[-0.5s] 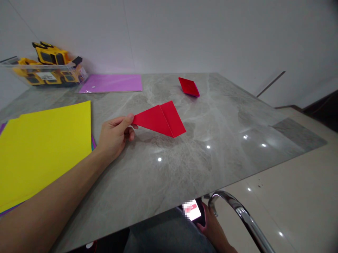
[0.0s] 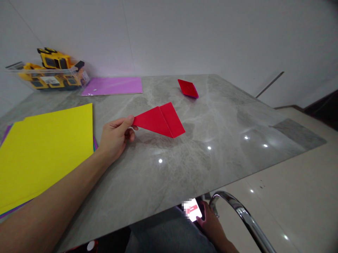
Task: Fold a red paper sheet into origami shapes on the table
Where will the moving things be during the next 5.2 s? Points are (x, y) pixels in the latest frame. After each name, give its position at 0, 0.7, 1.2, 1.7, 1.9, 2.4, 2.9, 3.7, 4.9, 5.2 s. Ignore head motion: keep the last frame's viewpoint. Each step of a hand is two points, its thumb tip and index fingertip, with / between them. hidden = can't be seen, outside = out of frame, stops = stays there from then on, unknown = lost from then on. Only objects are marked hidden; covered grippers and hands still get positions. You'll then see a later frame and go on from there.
red paper sheet: (162, 120) (161, 120) (161, 121) (167, 134) (157, 139) (147, 139) (148, 146) (146, 130) (147, 155) (146, 155)
left hand: (134, 119)/(135, 127) (134, 118)/(135, 126) (134, 119)/(134, 126) (138, 121)/(140, 130) (130, 115)/(132, 124) (128, 114)/(128, 120) (135, 120)/(139, 117) (141, 127)/(142, 116) (147, 139)/(149, 137) (148, 150)/(149, 146)
right hand: (201, 217)/(200, 203) (193, 205)/(198, 200) (191, 205)/(197, 200) (247, 233)/(239, 222) (216, 137)/(208, 146) (144, 137)/(141, 137) (143, 142)/(152, 132) (147, 134)/(151, 121) (150, 147)/(154, 148) (149, 148)/(152, 148)

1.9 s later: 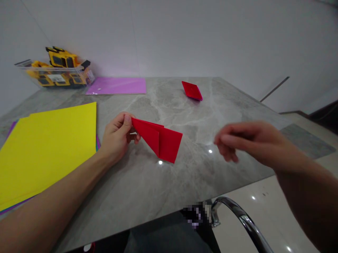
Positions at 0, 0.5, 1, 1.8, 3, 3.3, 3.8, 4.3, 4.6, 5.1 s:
red paper sheet: (161, 140) (150, 140) (151, 147) (150, 130) (150, 156) (149, 156) (149, 158) (150, 150) (151, 150) (154, 124)
left hand: (135, 115)/(136, 124) (132, 114)/(132, 120) (139, 120)/(143, 117) (145, 128)/(146, 117) (151, 139)/(152, 137) (150, 151)/(152, 147) (151, 139)/(152, 142) (147, 149)/(148, 147) (146, 145)/(148, 146) (134, 115)/(131, 122)
right hand: (222, 141)/(213, 150) (148, 137)/(144, 137) (146, 142)/(155, 133) (150, 135)/(155, 122) (153, 148)/(157, 149) (152, 149)/(155, 149) (151, 152)/(156, 153) (150, 143)/(152, 142) (152, 147)/(150, 143) (157, 118)/(157, 118)

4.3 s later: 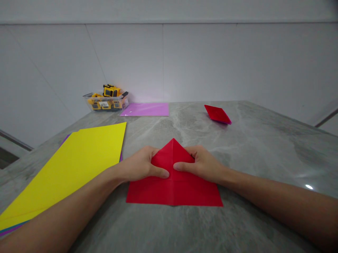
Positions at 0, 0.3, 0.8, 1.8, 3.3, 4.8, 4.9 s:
red paper sheet: (173, 178) (174, 177) (179, 147) (169, 152) (163, 147) (166, 132) (167, 134)
left hand: (170, 176)/(171, 173) (169, 171)/(170, 172) (160, 136)/(155, 142) (171, 147)/(171, 144) (168, 150)/(166, 143) (170, 149)/(171, 134) (171, 149)/(170, 136)
right hand: (174, 169)/(175, 167) (176, 174)/(173, 168) (183, 140)/(182, 140) (185, 140)/(186, 151) (185, 151)/(190, 173) (176, 152)/(177, 174) (173, 160)/(175, 179)

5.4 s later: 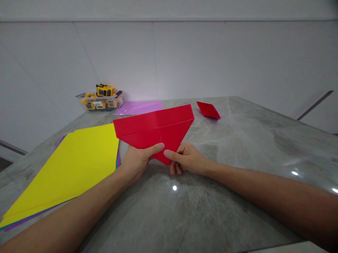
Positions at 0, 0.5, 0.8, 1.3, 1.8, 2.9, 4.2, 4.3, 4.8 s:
red paper sheet: (158, 132) (162, 139) (161, 139) (161, 139) (162, 139) (163, 138) (170, 135) (171, 136) (167, 139)
left hand: (165, 145)/(161, 131) (165, 148)/(159, 134) (161, 141)/(158, 131) (160, 142)/(153, 132) (163, 143)/(159, 130) (163, 141)/(159, 133) (175, 155)/(177, 156) (176, 156)/(177, 157) (151, 138)/(153, 155)
right hand: (164, 152)/(172, 170) (171, 143)/(177, 149) (170, 143)/(174, 153) (171, 143)/(178, 153) (172, 143)/(177, 151) (167, 146)/(173, 153) (171, 143)/(174, 143) (169, 146)/(172, 146) (166, 152)/(164, 153)

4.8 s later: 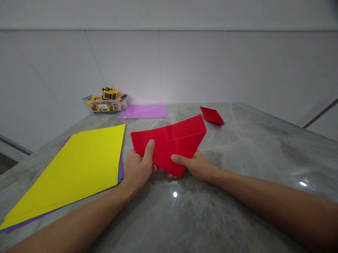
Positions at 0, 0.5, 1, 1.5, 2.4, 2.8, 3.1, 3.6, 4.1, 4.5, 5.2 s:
red paper sheet: (172, 144) (172, 137) (163, 165) (163, 160) (165, 146) (173, 172) (168, 172) (167, 171) (168, 171) (167, 173) (168, 174)
left hand: (155, 142)/(156, 160) (139, 127)/(153, 135) (167, 164)/(169, 159) (167, 160)/(168, 159) (151, 132)/(161, 135) (163, 160)/(168, 153) (164, 172)/(176, 160) (163, 195)/(177, 161) (164, 176)/(172, 179) (162, 170)/(168, 178) (162, 167)/(156, 172)
right hand: (170, 158)/(167, 158) (178, 144)/(177, 147) (175, 163)/(175, 167) (176, 157)/(187, 169) (177, 143)/(174, 139) (177, 151)/(171, 147) (174, 172)/(170, 168) (174, 188)/(166, 174) (176, 178)/(173, 178) (182, 172)/(174, 174) (177, 160)/(181, 165)

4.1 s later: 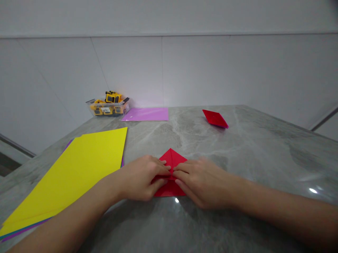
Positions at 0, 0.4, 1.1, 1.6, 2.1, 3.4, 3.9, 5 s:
red paper sheet: (171, 177) (170, 179) (171, 180) (181, 166) (180, 170) (177, 189) (176, 189) (174, 174)
left hand: (167, 183)/(175, 186) (165, 176)/(171, 184) (164, 172)/(159, 177) (167, 173)/(176, 166) (175, 182)/(179, 174) unknown
right hand: (180, 185)/(177, 185) (186, 178)/(177, 180) (180, 165)/(184, 170) (190, 146)/(183, 139) (185, 167)/(179, 168) (182, 196)/(173, 180) (194, 220)/(177, 189) (209, 190)/(192, 159)

